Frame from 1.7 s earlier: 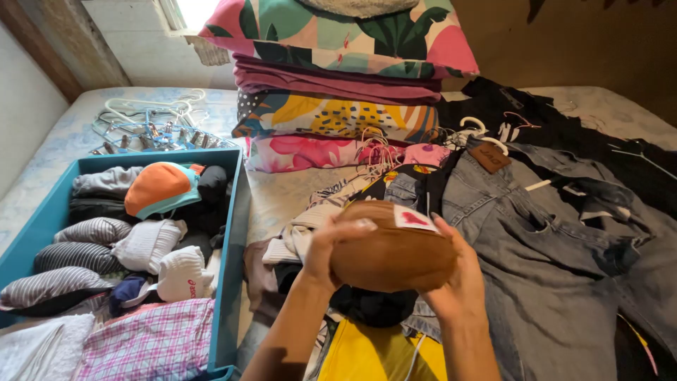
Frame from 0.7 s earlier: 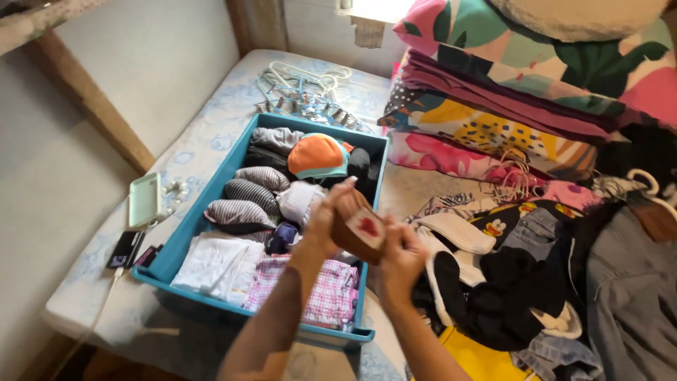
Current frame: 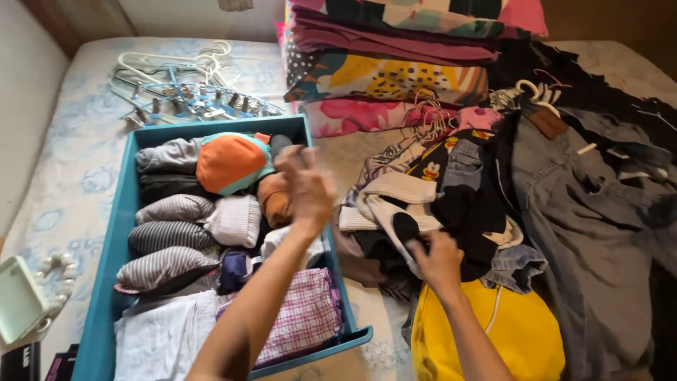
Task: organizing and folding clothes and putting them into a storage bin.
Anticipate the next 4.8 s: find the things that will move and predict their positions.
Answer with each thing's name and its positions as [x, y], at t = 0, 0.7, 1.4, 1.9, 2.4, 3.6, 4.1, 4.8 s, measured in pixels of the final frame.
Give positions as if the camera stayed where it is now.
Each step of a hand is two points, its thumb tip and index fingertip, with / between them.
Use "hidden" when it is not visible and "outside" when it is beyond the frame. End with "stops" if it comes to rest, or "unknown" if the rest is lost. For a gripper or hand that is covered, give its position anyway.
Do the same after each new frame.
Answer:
pair of white ribbed socks: [394, 210] [406, 211] [375, 79] [518, 92] [540, 70] [518, 240] [508, 230] [512, 221]
left hand: [327, 173]/[314, 150] [385, 164]/[381, 161] [398, 57]/[391, 59] [493, 2]/[472, 2] [508, 16]/[497, 15] [489, 263]/[497, 265] [475, 258]/[483, 259] [482, 249]/[492, 264]
right hand: [412, 244]/[422, 237] [478, 211]/[480, 205] [466, 166]/[461, 157] [597, 38]/[600, 4] [565, 2]/outside [566, 310]/[576, 256] [556, 298]/[560, 275] [545, 275]/[540, 258]

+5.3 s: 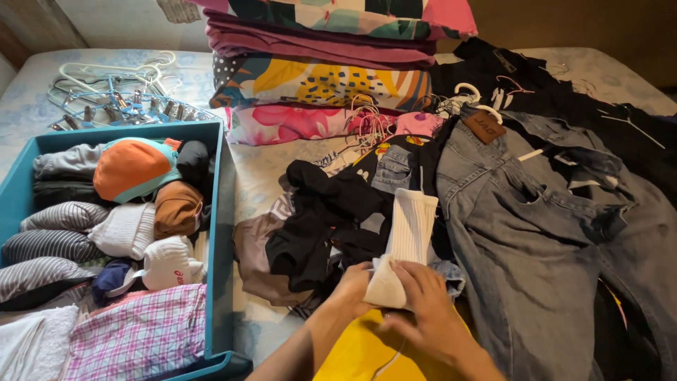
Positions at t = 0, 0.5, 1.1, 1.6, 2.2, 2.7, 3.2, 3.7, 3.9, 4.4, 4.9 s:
pair of white ribbed socks: [402, 252] [397, 268] [421, 271] [416, 266] [394, 245] [412, 257] [421, 265] [373, 263] [332, 242] [176, 215] [142, 221]
left hand: [381, 270]/[389, 265] [391, 255]/[406, 263] [407, 303]/[407, 252] [401, 308]/[413, 258] [388, 244]/[385, 225] [382, 202]/[406, 216] [401, 225]/[407, 227] [331, 238]/[330, 237] [267, 233]/[262, 235] [102, 251]/[99, 248] [26, 207]/[28, 208]
right hand: [398, 305]/[396, 266] [409, 294]/[410, 277] [453, 242]/[468, 201] [438, 243]/[434, 213] [418, 269]/[415, 252] [432, 281]/[433, 238] [439, 283]/[438, 247] [368, 287]/[360, 241] [303, 268]/[302, 234] [99, 246]/[105, 225] [88, 246]/[88, 231]

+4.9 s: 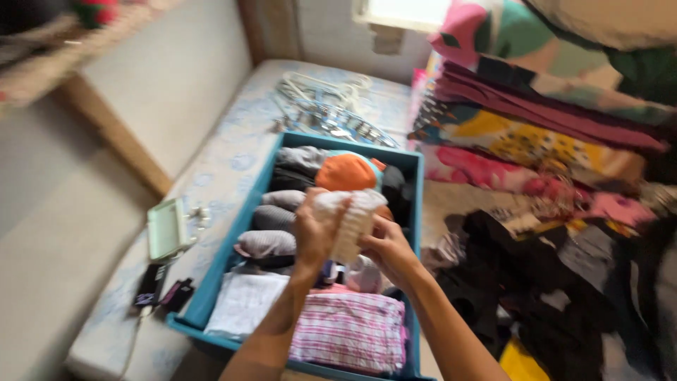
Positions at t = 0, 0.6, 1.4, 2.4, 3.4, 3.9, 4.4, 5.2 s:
pair of white ribbed socks: [349, 219] [321, 227] stops
pair of black socks: [481, 288] [474, 289] [618, 344] [669, 338] outside outside [665, 315] outside
left hand: [350, 199]/[335, 196] [448, 238]/[441, 221] [562, 336]/[546, 306] outside [635, 339]/[647, 318] [654, 307]/[615, 285] [617, 271]/[626, 270] outside
right hand: [357, 239]/[352, 225] [490, 300]/[486, 294] outside outside outside outside outside outside

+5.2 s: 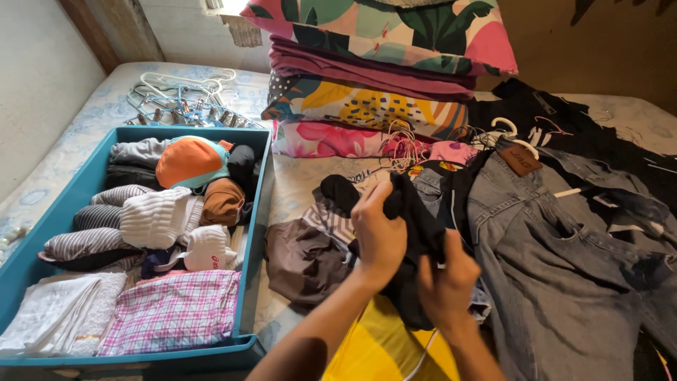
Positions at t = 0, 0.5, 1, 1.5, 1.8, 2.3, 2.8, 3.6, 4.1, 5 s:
pair of black socks: [417, 220] [429, 222] [427, 222] [405, 209] [399, 216] [336, 227] [285, 221] [230, 221] [196, 221] [196, 221]
brown underwear: [305, 261] [305, 261] [305, 261] [305, 261] [305, 261] [305, 261] [305, 261] [305, 261] [296, 266] [306, 234]
left hand: [401, 205]/[396, 193] [429, 234]/[417, 205] [424, 235]/[417, 216] [398, 234]/[379, 183] [385, 246]/[372, 188] [314, 219]/[318, 218] [265, 210]/[241, 227] [216, 196]/[191, 181] [341, 249]/[349, 235] [336, 140]/[328, 114]
right hand: [427, 250]/[438, 235] [450, 238]/[458, 224] [442, 241]/[465, 217] [401, 243]/[418, 210] [392, 246]/[399, 218] [338, 256]/[336, 225] [277, 224]/[288, 213] [359, 210]/[359, 205] [395, 275]/[399, 266] [369, 210]/[370, 208]

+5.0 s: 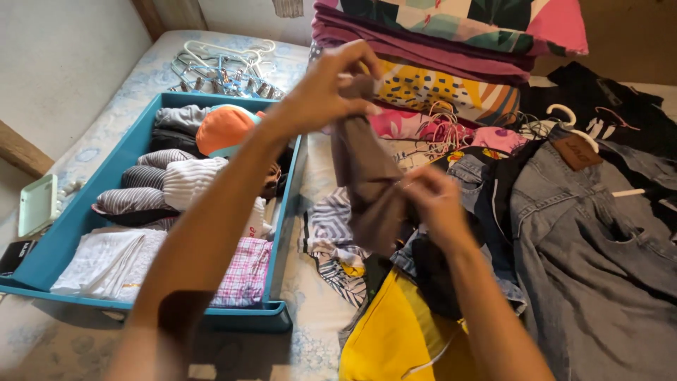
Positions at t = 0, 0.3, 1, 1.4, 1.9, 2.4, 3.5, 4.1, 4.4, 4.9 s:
brown underwear: [368, 175] [398, 171] [520, 197] [399, 191] [406, 185] [493, 165] [498, 204] [503, 208] [505, 208] [495, 213]
left hand: [381, 107]/[375, 79] [355, 71]/[346, 71] [371, 177]/[363, 146] [386, 151]/[379, 144] [389, 88]/[381, 80] [339, 114]/[331, 94] [413, 134]/[412, 151] [417, 149]/[416, 145] [420, 152]/[420, 140] [410, 163]/[412, 154]
right hand: [404, 185]/[406, 184] [472, 170]/[469, 161] [659, 167]/[651, 166] [593, 192]/[594, 164] [435, 233]/[427, 222] [637, 198]/[623, 196] [624, 220]/[616, 213] [638, 216]/[629, 216] [636, 219]/[632, 210] [606, 242]/[603, 220]

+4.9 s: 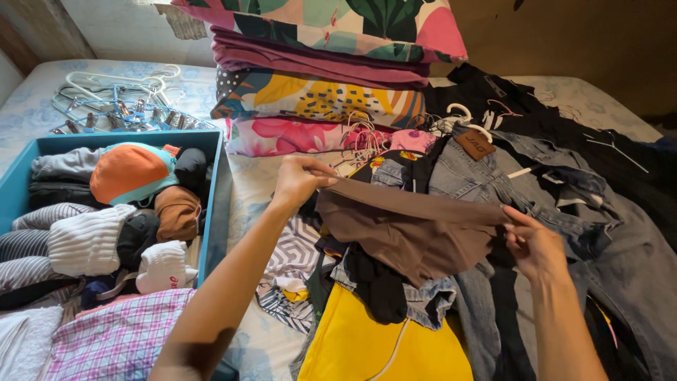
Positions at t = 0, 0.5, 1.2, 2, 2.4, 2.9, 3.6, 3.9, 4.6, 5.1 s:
brown underwear: [410, 226] [418, 216] [432, 212] [437, 192] [442, 203] [454, 176] [437, 184] [436, 170] [429, 185] [423, 193]
left hand: [330, 182]/[331, 172] [326, 158]/[326, 149] [309, 144]/[324, 133] [317, 143]/[330, 129] [326, 144]/[330, 142] [327, 141]/[341, 126] [327, 137]/[329, 129] [317, 134]/[327, 126] [319, 148]/[331, 128] [334, 158]/[349, 150]
right hand: [511, 228]/[506, 208] [535, 204]/[544, 201] [609, 212]/[600, 199] [593, 191]/[591, 187] [592, 191]/[603, 188] [614, 186]/[625, 183] [577, 184]/[587, 170] [571, 185]/[572, 182] [551, 196]/[563, 169] [530, 187]/[526, 182]

